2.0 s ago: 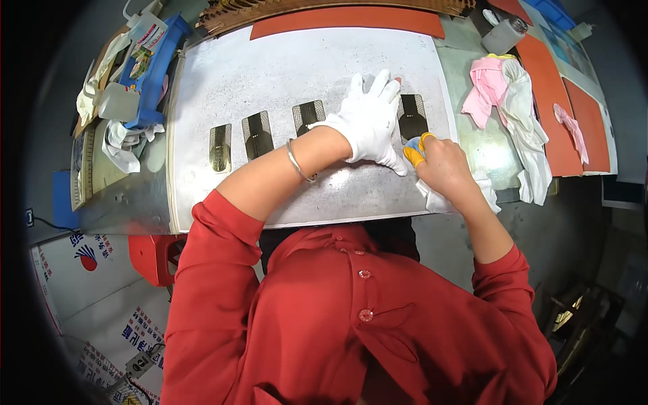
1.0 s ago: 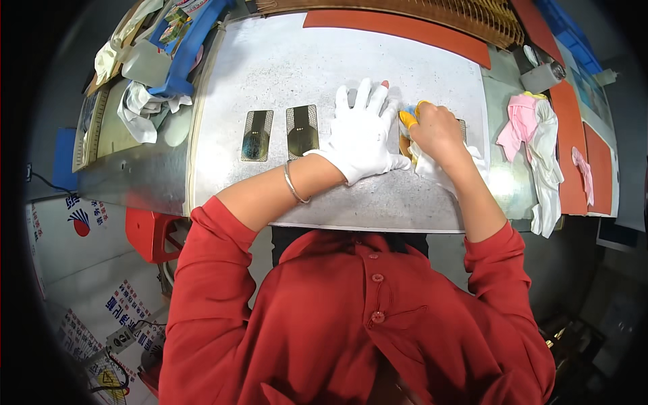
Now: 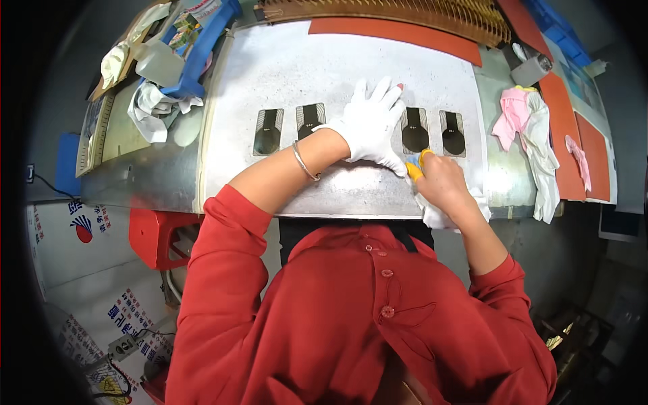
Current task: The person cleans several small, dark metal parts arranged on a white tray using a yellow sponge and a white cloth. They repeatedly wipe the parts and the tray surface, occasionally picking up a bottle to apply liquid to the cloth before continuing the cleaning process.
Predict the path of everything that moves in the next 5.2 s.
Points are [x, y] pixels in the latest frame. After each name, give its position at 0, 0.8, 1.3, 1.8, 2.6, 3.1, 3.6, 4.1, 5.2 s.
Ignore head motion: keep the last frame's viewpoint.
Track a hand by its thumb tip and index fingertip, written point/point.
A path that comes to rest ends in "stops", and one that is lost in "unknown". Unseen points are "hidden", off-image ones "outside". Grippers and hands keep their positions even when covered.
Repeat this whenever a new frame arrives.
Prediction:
round blue-grey pad with white cloth: [422, 184] [376, 128] [380, 155] [386, 179] [326, 130] [329, 162] [326, 179] [290, 122] [336, 236]
left hand: [396, 167]/[400, 102] [360, 149]/[346, 98] [361, 153]/[353, 101] [353, 161]/[347, 94] [308, 153]/[297, 103] [306, 165]/[302, 104] [268, 157]/[260, 97] [269, 155]/[257, 103] [265, 146]/[258, 86]
right hand: [416, 170]/[426, 169] [369, 118]/[377, 115] [369, 138]/[384, 139] [374, 168]/[388, 165] [321, 123]/[327, 119] [317, 150]/[332, 149] [314, 163]/[331, 159] [281, 110]/[289, 108] [321, 230]/[330, 219]

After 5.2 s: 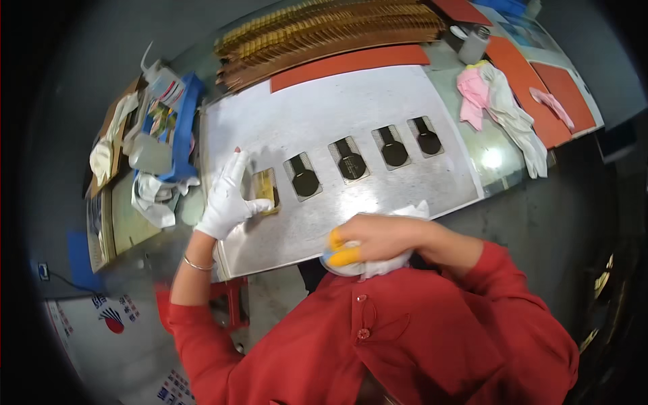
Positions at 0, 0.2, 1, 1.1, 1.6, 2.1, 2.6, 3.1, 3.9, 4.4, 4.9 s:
shiny gold rectangular plate: [391, 146] [391, 146] [391, 146] [391, 146] [400, 156] [394, 149] [387, 149] stops
shiny gold rectangular plate: [425, 136] [425, 136] [443, 144] [438, 144] [427, 141] stops
round blue-grey pad with white cloth: [354, 263] [488, 196] [498, 177] [497, 178] [499, 177] [499, 175] [502, 175] [501, 173] [504, 172] stops
left hand: [268, 204]/[246, 153] [400, 185]/[382, 122] [452, 161]/[450, 121] [448, 164]/[442, 121] [398, 174]/[400, 125] [398, 178]/[392, 130] [359, 184]/[365, 148] [344, 194]/[336, 143] [311, 202]/[302, 153] [314, 193]/[307, 154] [271, 219]/[265, 165]
right hand: [339, 262]/[345, 251] [482, 161]/[474, 163] [503, 151]/[497, 154] [502, 151]/[495, 152] [506, 150]/[499, 147] [504, 150]/[498, 147] [508, 149]/[501, 147] [509, 146]/[504, 143] [512, 145]/[507, 141] stops

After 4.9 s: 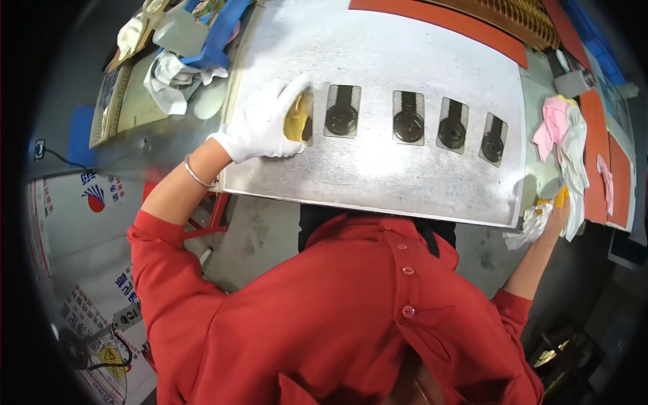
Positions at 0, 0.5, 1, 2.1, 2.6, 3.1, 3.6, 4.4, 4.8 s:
shiny gold rectangular plate: [299, 118] [297, 111] [295, 99] stops
left hand: [296, 141]/[312, 80] [293, 133]/[297, 80] [277, 85]/[298, 70] [283, 74]/[294, 80] [322, 67]/[330, 61] [373, 74]/[376, 66] [381, 79]/[386, 69] [457, 99]/[446, 84] [476, 100]/[466, 87]

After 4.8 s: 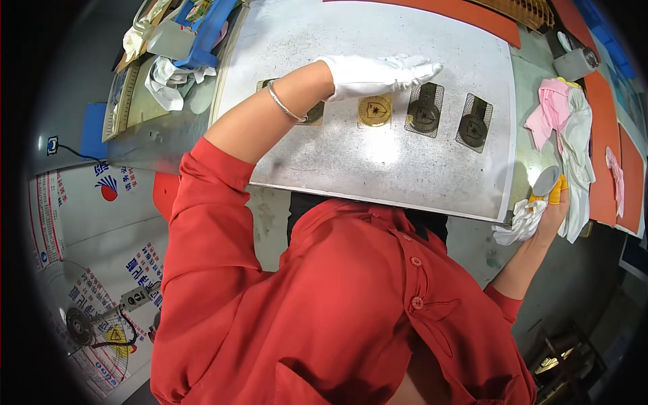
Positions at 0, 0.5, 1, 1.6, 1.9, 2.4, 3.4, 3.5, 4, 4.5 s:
round blue-grey pad with white cloth: [534, 202] [531, 202] [530, 201] [530, 200] [530, 201] [529, 202] [214, 0] outside outside outside
left hand: [433, 75]/[434, 66] [489, 92]/[462, 71] [486, 82]/[472, 68] [534, 113]/[519, 95] [554, 130]/[533, 118] [553, 133]/[534, 106] [195, 44]/[167, 46] [198, 37]/[172, 38] [196, 34]/[179, 34] [187, 39]/[160, 43]
right hand: [555, 182]/[553, 173] [552, 181]/[550, 171] [551, 181]/[549, 171] [550, 179]/[546, 170] [550, 177]/[546, 169] [548, 177]/[544, 170] outside outside outside outside

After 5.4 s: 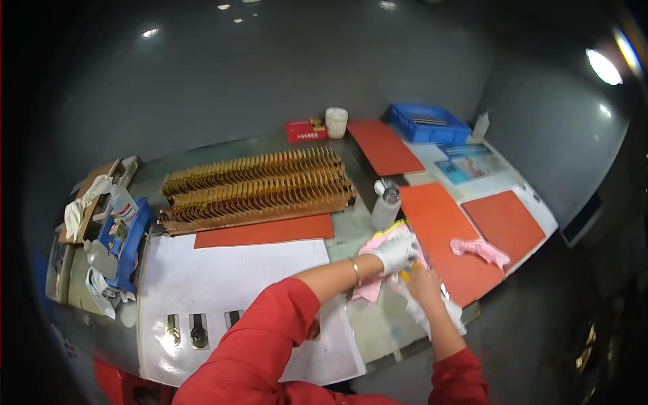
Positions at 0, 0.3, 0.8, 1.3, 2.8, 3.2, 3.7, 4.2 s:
round blue-grey pad with white cloth: [410, 287] [414, 295] [387, 324] [329, 315] [294, 326] [285, 318] [289, 350] [259, 330]
left hand: [408, 264]/[412, 261] [408, 258]/[414, 256] [310, 301]/[310, 265] [303, 334]/[290, 294] [266, 338]/[252, 294] [268, 335]/[255, 294] [268, 346]/[261, 295] [236, 343]/[218, 303]
right hand: [404, 274]/[416, 269] [405, 285]/[414, 282] [374, 308]/[386, 300] [316, 292]/[324, 288] [281, 308]/[294, 304] [277, 306]/[284, 302] [279, 340]/[288, 337] [243, 313]/[257, 308]

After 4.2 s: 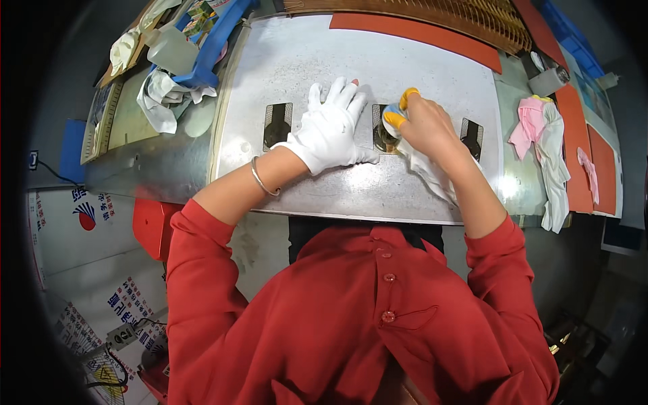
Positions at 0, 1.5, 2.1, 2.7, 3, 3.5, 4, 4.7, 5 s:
shiny gold rectangular plate: [277, 126] [277, 126] [277, 126] [277, 126] [277, 126] [277, 126] [277, 127] [274, 29] outside
round blue-grey pad with white cloth: [405, 142] [350, 123] [343, 151] [317, 127] [301, 117] [295, 153] [375, 208] [489, 211] [491, 212]
left hand: [369, 152]/[364, 95] [316, 152]/[306, 97] [317, 154]/[320, 96] [271, 155]/[262, 98] [276, 149]/[264, 97] [273, 158]/[274, 99] [280, 156]/[276, 96] [277, 53]/[270, 9] [302, 4]/outside
right hand: [395, 115]/[411, 114] [338, 100]/[345, 96] [330, 133]/[342, 130] [301, 107]/[311, 102] [289, 102]/[297, 98] [284, 137]/[295, 136] [361, 194]/[370, 183] [506, 189]/[503, 185] [510, 193]/[505, 189]

